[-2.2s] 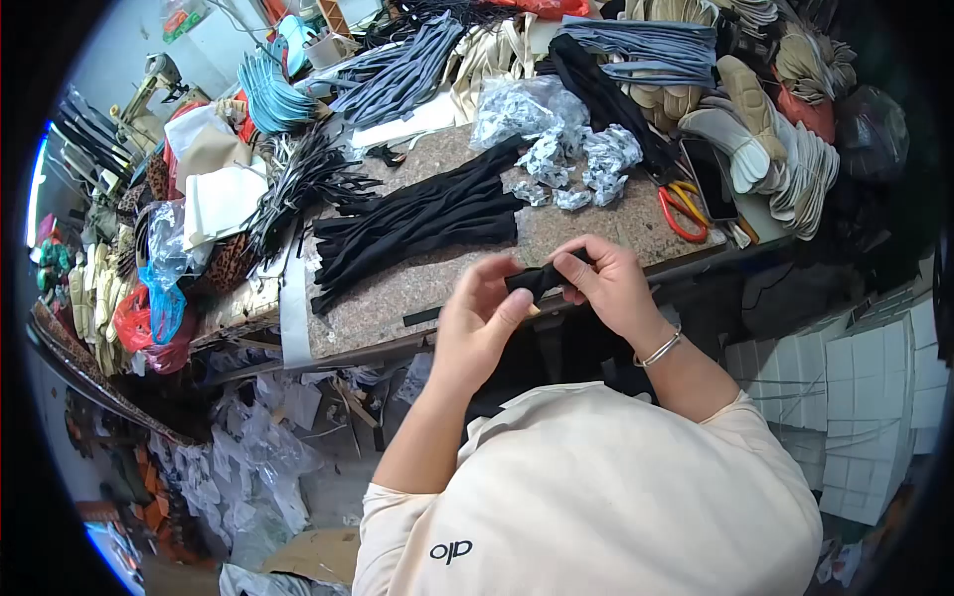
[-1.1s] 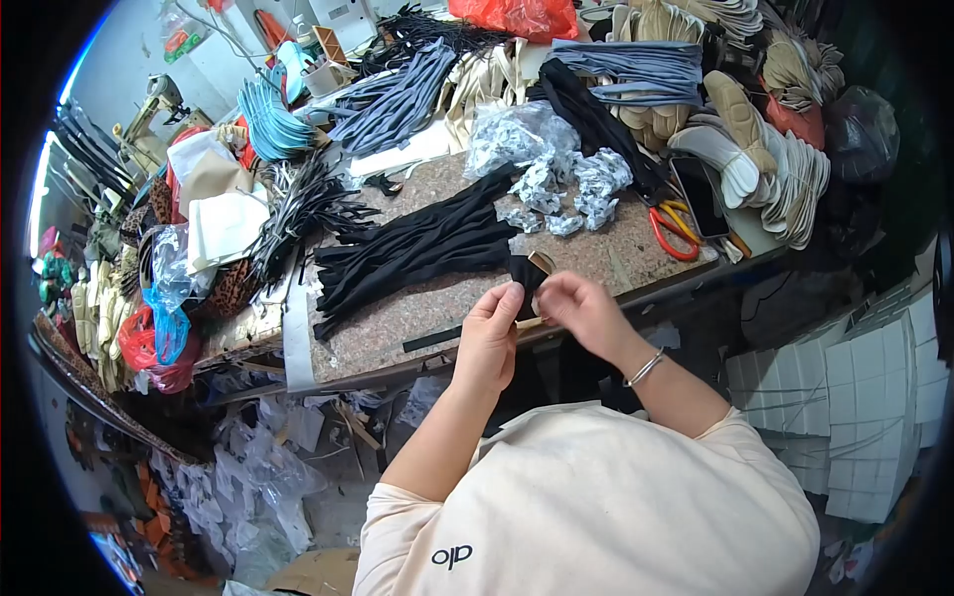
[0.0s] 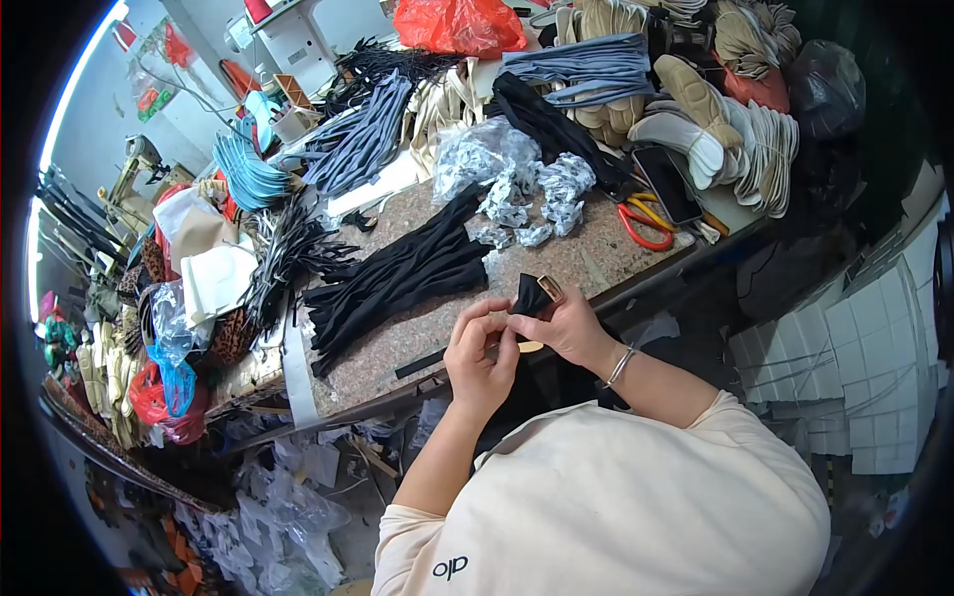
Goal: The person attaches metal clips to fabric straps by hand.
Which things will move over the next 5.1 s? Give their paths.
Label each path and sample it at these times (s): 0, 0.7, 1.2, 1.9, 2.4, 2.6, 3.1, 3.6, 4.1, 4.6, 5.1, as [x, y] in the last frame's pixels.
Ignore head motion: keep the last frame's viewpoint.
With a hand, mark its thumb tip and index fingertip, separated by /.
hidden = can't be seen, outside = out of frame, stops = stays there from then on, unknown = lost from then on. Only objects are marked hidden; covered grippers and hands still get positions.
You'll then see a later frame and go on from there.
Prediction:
short black strap with gold clips: [529, 305] [522, 293] [528, 308] [527, 312] [528, 309] [437, 235] [379, 221] stops
small metal clip: hidden hidden hidden hidden hidden hidden hidden hidden [489, 236] [476, 297] [526, 375]
left hand: [510, 329]/[509, 322] [517, 321]/[501, 302] [518, 335]/[510, 307] [534, 318]/[527, 302] [517, 315]/[517, 309] [419, 247]/[423, 242] [474, 282]/[470, 265] [430, 316]/[417, 294] [435, 313]/[421, 293] [483, 314]/[483, 300] [515, 383]/[517, 373]
right hand: [514, 325]/[515, 314] [531, 285]/[524, 283] [546, 287]/[538, 296] [545, 298]/[542, 302] [546, 306]/[551, 298] [549, 296]/[551, 290] [583, 210]/[582, 208] [533, 208]/[537, 191] [491, 237]/[493, 221] [497, 305]/[487, 301] [538, 373]/[533, 366]

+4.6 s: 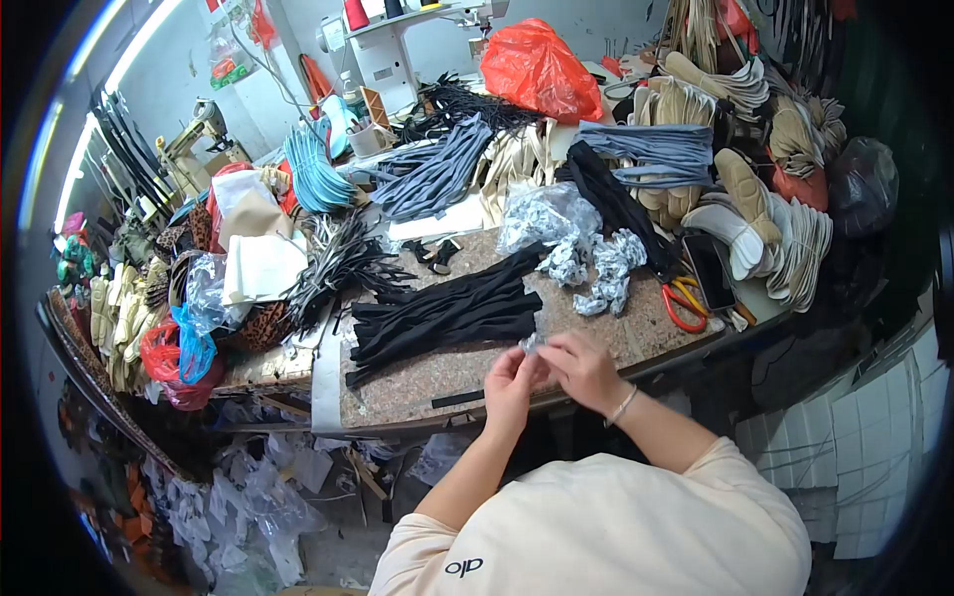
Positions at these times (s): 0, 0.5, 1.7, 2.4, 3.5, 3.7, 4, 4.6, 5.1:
long black fabric strap: hidden hidden hidden hidden [449, 375] [456, 389] [463, 391] [460, 395] [464, 402]
small metal clip: [531, 344] [559, 422] [546, 438] [552, 428] [552, 349] [541, 351] stops
left hand: [533, 360]/[535, 348] [546, 428]/[551, 419] [548, 452]/[547, 429] [545, 436]/[547, 421] [507, 349]/[512, 334] [525, 353]/[527, 338] [527, 355]/[529, 341] [528, 358]/[530, 340] [535, 359]/[537, 347]
right hand: [549, 355]/[543, 349] [571, 422]/[568, 415] [555, 437]/[548, 441] [556, 422]/[549, 426] [563, 345]/[560, 337] [550, 352]/[546, 343] [550, 354]/[544, 349] stops

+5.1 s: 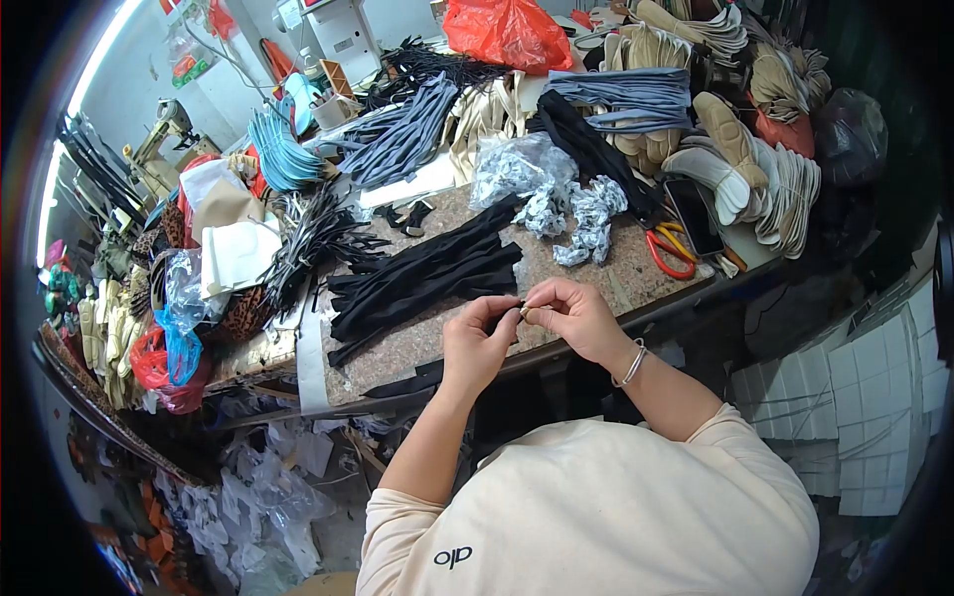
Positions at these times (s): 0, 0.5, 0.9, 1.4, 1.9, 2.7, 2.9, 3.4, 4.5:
long black fabric strap: [444, 370] [503, 347] [529, 358] [526, 358] [528, 349] [532, 352] [531, 350] [531, 351] [529, 341]
small metal clip: [525, 311] [532, 312] [542, 340] [537, 342] [538, 329] [537, 333] [536, 334] [536, 334] [554, 321]
left hand: [515, 318]/[516, 305] [524, 327]/[524, 312] [529, 326]/[533, 313] [525, 331]/[530, 321] [525, 332]/[527, 321] [526, 336]/[528, 334] [525, 335]/[526, 334] [526, 339]/[527, 337] [536, 350]/[532, 332]
right hand: [531, 317]/[529, 311] [539, 319]/[540, 312] [553, 351]/[552, 357] [552, 353]/[549, 354] [547, 329]/[548, 311] [547, 336]/[544, 322] [548, 340]/[544, 325] [545, 336]/[544, 324] [554, 325]/[548, 309]

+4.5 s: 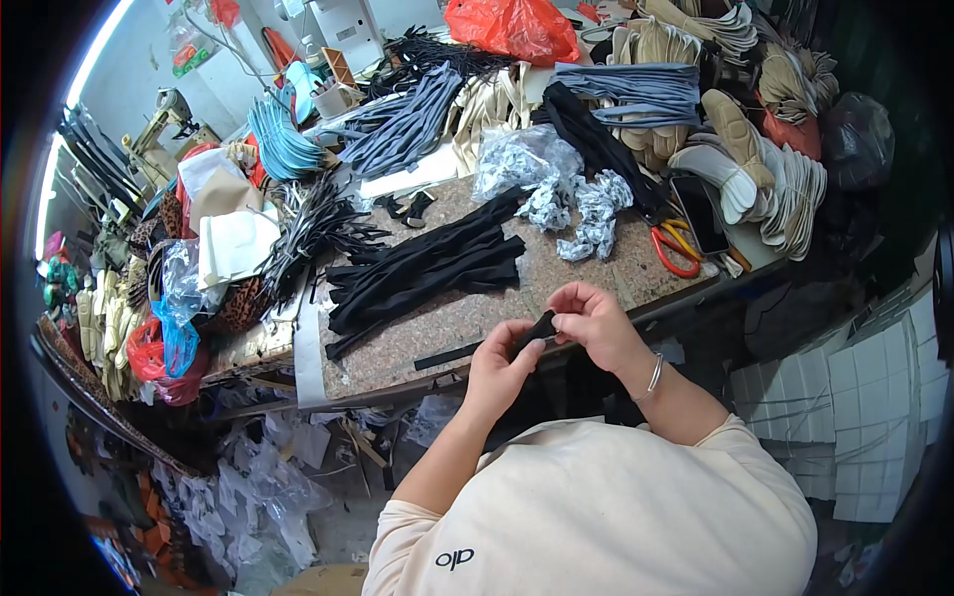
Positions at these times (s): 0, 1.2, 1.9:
long black fabric strap: [531, 337] [503, 307] [488, 306]
small metal clip: [556, 316] [589, 278] [589, 278]
black smartphone: [699, 215] [704, 205] [682, 189]
left hand: [539, 346]/[535, 328] [415, 340]/[410, 310] [403, 351]/[401, 325]
right hand: [557, 322]/[551, 305] [692, 233]/[718, 223] [674, 217]/[689, 202]

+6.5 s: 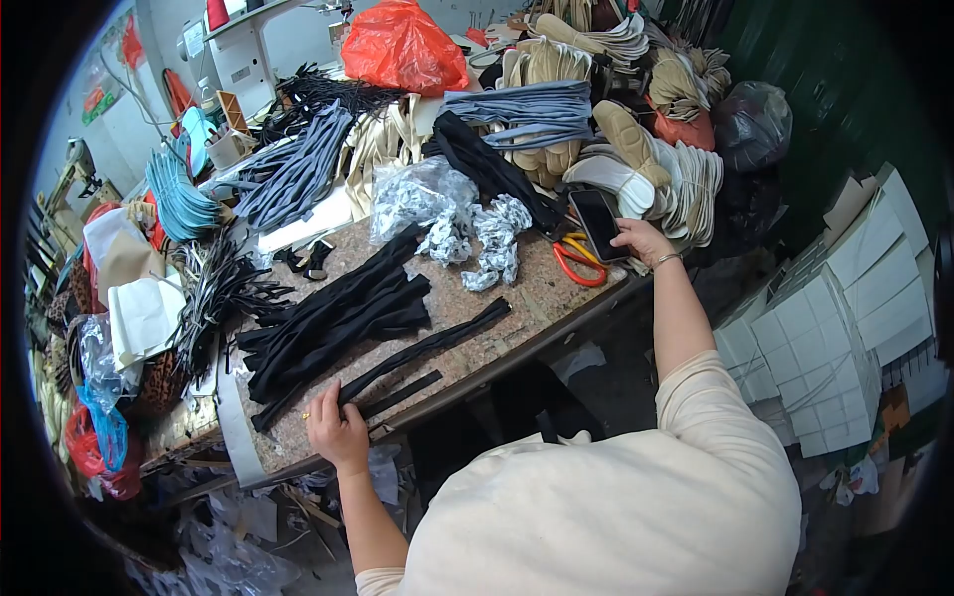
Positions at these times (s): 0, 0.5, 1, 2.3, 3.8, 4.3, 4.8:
left hand: [342, 408]/[338, 383] [343, 407]/[338, 382] [342, 408]/[338, 383] [344, 410]/[333, 376] [337, 405]/[325, 388] [318, 398]/[299, 376] [323, 403]/[311, 381]

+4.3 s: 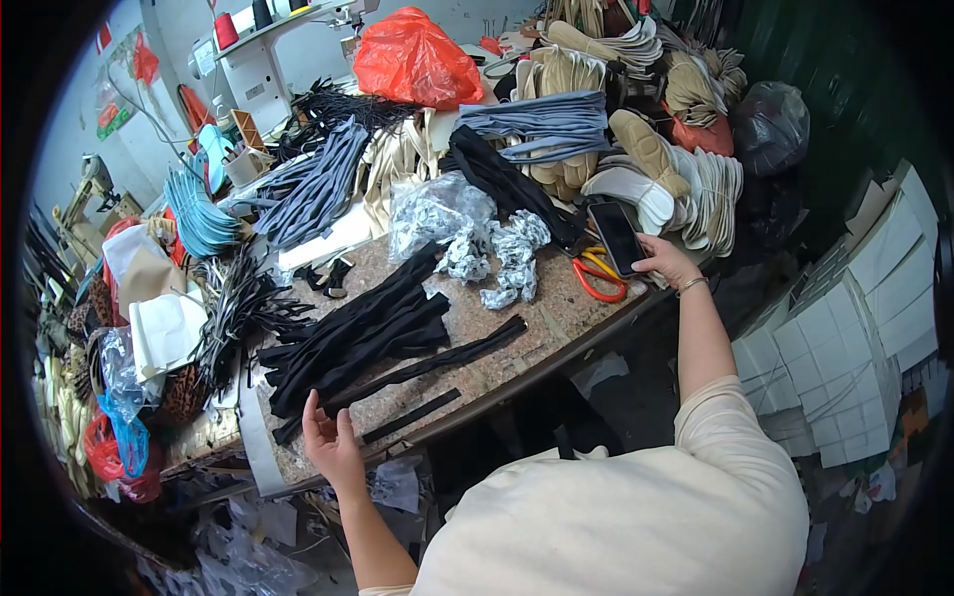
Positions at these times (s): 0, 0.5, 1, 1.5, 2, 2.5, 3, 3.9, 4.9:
long black fabric strap: [429, 364] [428, 365] [424, 364] [375, 524] [408, 428] [442, 420] [520, 353] [508, 363] [440, 417]
small metal clip: [523, 320] [523, 320] [523, 320] hidden hidden hidden [550, 248] [568, 256] hidden
left hand: [337, 415]/[318, 394] [342, 419]/[330, 398] [334, 425]/[329, 415] [283, 571]/[277, 551] [392, 425]/[378, 413] [437, 431]/[431, 413] [488, 457]/[492, 449] [462, 457]/[454, 436] [458, 415]/[452, 405]

